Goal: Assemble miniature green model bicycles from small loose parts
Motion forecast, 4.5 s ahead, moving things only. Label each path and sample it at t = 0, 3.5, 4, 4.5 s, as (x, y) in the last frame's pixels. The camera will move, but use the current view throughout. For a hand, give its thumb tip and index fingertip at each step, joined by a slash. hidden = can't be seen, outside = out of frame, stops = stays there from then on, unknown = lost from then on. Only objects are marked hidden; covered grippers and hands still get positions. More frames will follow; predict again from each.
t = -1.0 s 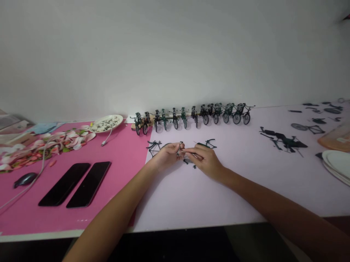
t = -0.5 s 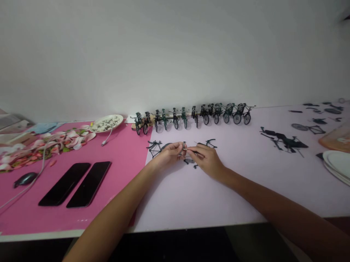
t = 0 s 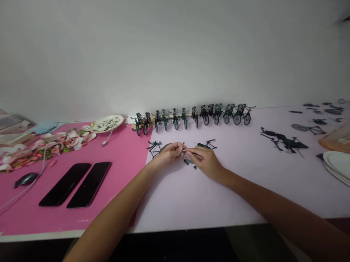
left hand: (184, 148)/(180, 152) (192, 153)/(188, 154) (189, 149)/(181, 142) (176, 140)/(175, 139)

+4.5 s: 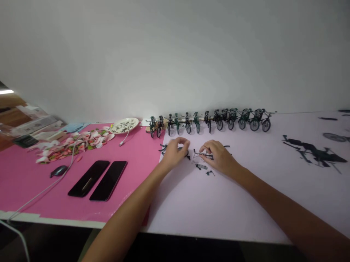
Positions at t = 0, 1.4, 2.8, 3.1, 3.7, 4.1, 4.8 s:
green model bicycle frame: (165, 148) (174, 135) (195, 149) (195, 149) (196, 151) stops
model bicycle fork with handlebar: (196, 154) (200, 149) (205, 148) (205, 148) (205, 148) (205, 149) (205, 151)
small black screwdriver: (208, 155) (216, 143) (216, 143) (216, 143) (215, 144) (215, 144) (213, 146)
left hand: (189, 143)/(187, 143) (174, 133)/(171, 132) (196, 151)/(199, 148) (197, 151)/(199, 149) (199, 153)/(199, 151) stops
right hand: (201, 154)/(205, 154) (200, 152)/(214, 150) (206, 146)/(215, 149) (207, 147)/(215, 150) (206, 147)/(214, 150) (206, 149)/(214, 150) (205, 151)/(213, 153)

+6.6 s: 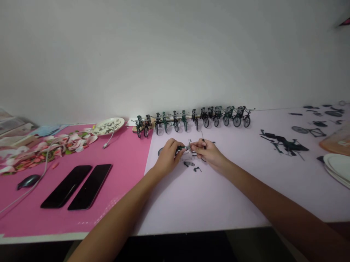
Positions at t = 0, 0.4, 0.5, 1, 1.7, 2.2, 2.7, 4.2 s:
green model bicycle frame: (182, 148) (184, 149) (185, 149) (190, 145) (191, 144) (192, 143) (192, 145) (183, 140)
model bicycle fork with handlebar: (190, 146) (179, 147) (178, 147) (178, 144) (181, 142) (182, 142) (182, 145) (182, 145)
small black screwdriver: (203, 140) (202, 141) (202, 141) (209, 139) (209, 139) (210, 138) (211, 138) (208, 141)
black spoked model wheel: hidden hidden hidden hidden (171, 150) (173, 148) (175, 148) (181, 149)
left hand: (185, 150)/(184, 148) (183, 148)/(184, 146) (183, 148)/(184, 146) (184, 153)/(176, 133) (171, 156)/(168, 140) (179, 153)/(176, 142) (181, 153)/(180, 141) (188, 147)/(183, 145)
right hand: (191, 146)/(204, 147) (191, 148)/(201, 148) (190, 149)/(201, 149) (194, 142)/(206, 146) (195, 141)/(208, 146) (196, 140)/(207, 145) (197, 140)/(208, 145) (199, 143)/(204, 147)

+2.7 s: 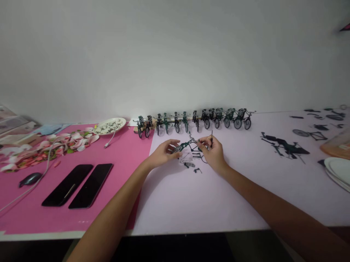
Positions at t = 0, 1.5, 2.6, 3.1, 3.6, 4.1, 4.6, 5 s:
green model bicycle frame: (193, 146) (184, 141) (183, 143) (183, 144) (180, 148) stops
model bicycle fork with handlebar: (183, 146) (183, 146) (190, 143) (192, 141) (187, 146) stops
small black screwdriver: (212, 139) (209, 143) (208, 143) (211, 139) (205, 141) (210, 140) stops
black spoked model wheel: (176, 149) (182, 150) (195, 150) (198, 149) (194, 154) stops
left hand: (182, 153)/(180, 142) (189, 148)/(184, 146) (195, 152)/(190, 147) (184, 147)/(174, 139) (191, 152)/(188, 149) (190, 153)/(188, 153) (191, 155)/(188, 157) (191, 155)/(187, 158)
right hand: (197, 142)/(209, 146) (199, 144)/(205, 148) (194, 146)/(205, 151) (195, 143)/(208, 145) (191, 148)/(204, 147) (197, 144)/(206, 145) stops

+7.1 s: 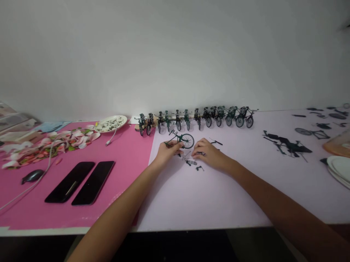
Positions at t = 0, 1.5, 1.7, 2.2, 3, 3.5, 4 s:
right hand: (192, 156)/(190, 158) (193, 153)/(189, 156) (194, 155)/(190, 159) (193, 155)/(189, 159) (193, 152)/(190, 155) (192, 152)/(189, 152) (194, 147)/(193, 151)

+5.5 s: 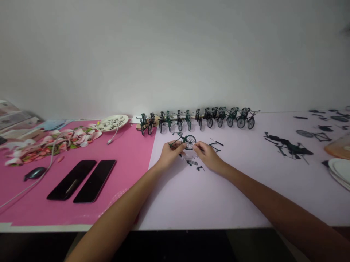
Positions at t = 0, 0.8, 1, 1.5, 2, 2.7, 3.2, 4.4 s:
model bicycle fork with handlebar: (184, 139) (187, 140) (188, 142) (192, 137) (191, 139) (189, 141) (189, 142) (191, 140)
black spoked model wheel: (190, 143) (195, 145) (196, 146) (199, 142) stops
left hand: (189, 145)/(184, 148) (193, 149)/(190, 150) (193, 151)/(190, 147) (176, 148)/(172, 148) unknown
right hand: (193, 146)/(195, 151) (193, 145)/(196, 139) (193, 145)/(192, 146) (197, 141)/(195, 141) (196, 143)/(194, 142) (194, 144)/(193, 145) (194, 145)/(193, 146) (197, 143)/(195, 143)

